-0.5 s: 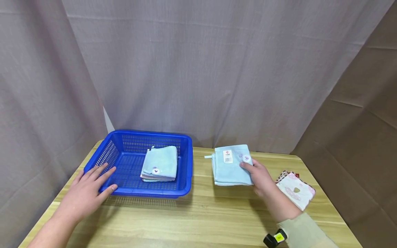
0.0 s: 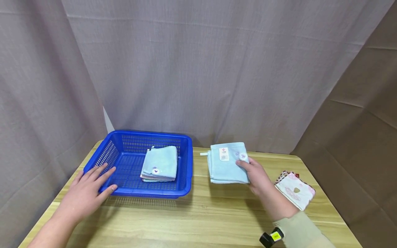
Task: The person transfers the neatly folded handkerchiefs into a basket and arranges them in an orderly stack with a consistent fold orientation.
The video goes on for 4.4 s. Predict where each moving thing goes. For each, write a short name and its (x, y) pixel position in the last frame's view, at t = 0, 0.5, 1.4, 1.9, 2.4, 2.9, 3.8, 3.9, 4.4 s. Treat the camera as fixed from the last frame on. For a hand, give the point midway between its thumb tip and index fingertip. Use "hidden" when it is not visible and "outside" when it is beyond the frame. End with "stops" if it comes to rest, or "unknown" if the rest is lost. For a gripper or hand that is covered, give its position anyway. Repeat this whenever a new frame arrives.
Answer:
folded light blue handkerchiefs with barcode label: (228, 163) (224, 162) (211, 161) (201, 161) (194, 161) (187, 160) (175, 155) (175, 155) (170, 154)
right hand: (243, 157) (239, 156) (225, 156) (216, 156) (209, 156) (202, 154) (192, 150) (191, 150) (187, 149)

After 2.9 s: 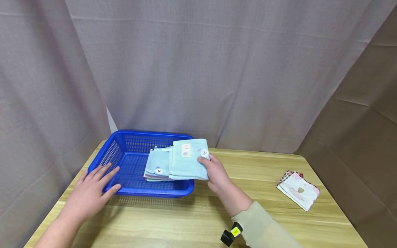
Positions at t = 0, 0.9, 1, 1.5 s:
folded light blue handkerchiefs with barcode label: (190, 160) (178, 155) (178, 155) (173, 154)
right hand: (205, 154) (195, 150) (194, 150) (190, 148)

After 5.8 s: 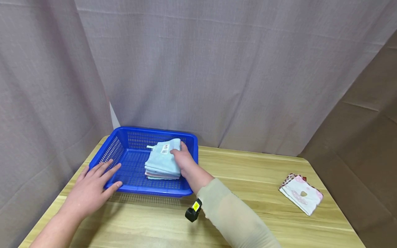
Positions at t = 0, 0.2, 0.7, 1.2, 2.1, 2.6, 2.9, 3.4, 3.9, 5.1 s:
right hand: (183, 146) (184, 145) (182, 144) (180, 145) (174, 153) (181, 163) (186, 168) (200, 176) (212, 183) (227, 189)

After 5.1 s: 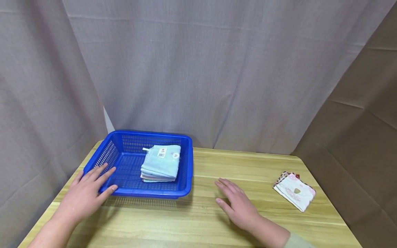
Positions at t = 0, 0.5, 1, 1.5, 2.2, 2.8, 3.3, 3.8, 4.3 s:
right hand: (222, 189) (229, 189) (239, 186) (252, 181) (266, 181) (277, 185) (289, 187) (298, 188) (307, 191)

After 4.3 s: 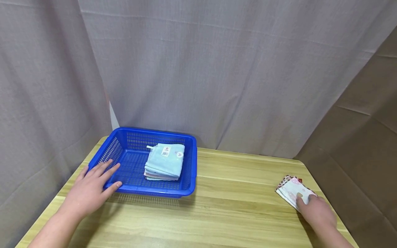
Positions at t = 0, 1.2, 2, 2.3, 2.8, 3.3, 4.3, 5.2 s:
folded white-pink and brown patterned handkerchiefs: (297, 193) (297, 194) (294, 193) (293, 193) (290, 191) (286, 187) (281, 184) (271, 181)
right hand: (309, 196) (311, 197) (308, 196) (308, 195) (307, 190) (304, 184) (298, 182) (286, 177)

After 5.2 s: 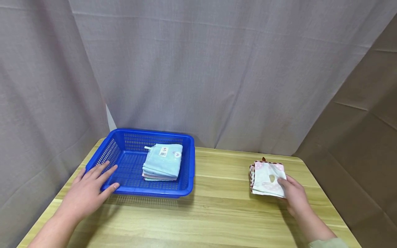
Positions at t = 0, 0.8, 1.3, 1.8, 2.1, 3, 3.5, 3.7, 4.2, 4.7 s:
folded white-pink and brown patterned handkerchiefs: (269, 179) (256, 179) (251, 177) (244, 175) (241, 173) (228, 168) (223, 165) (221, 165) (217, 163) (210, 162)
right hand: (284, 175) (273, 175) (268, 174) (261, 170) (258, 169) (245, 164) (240, 162) (238, 161) (232, 159) (226, 159)

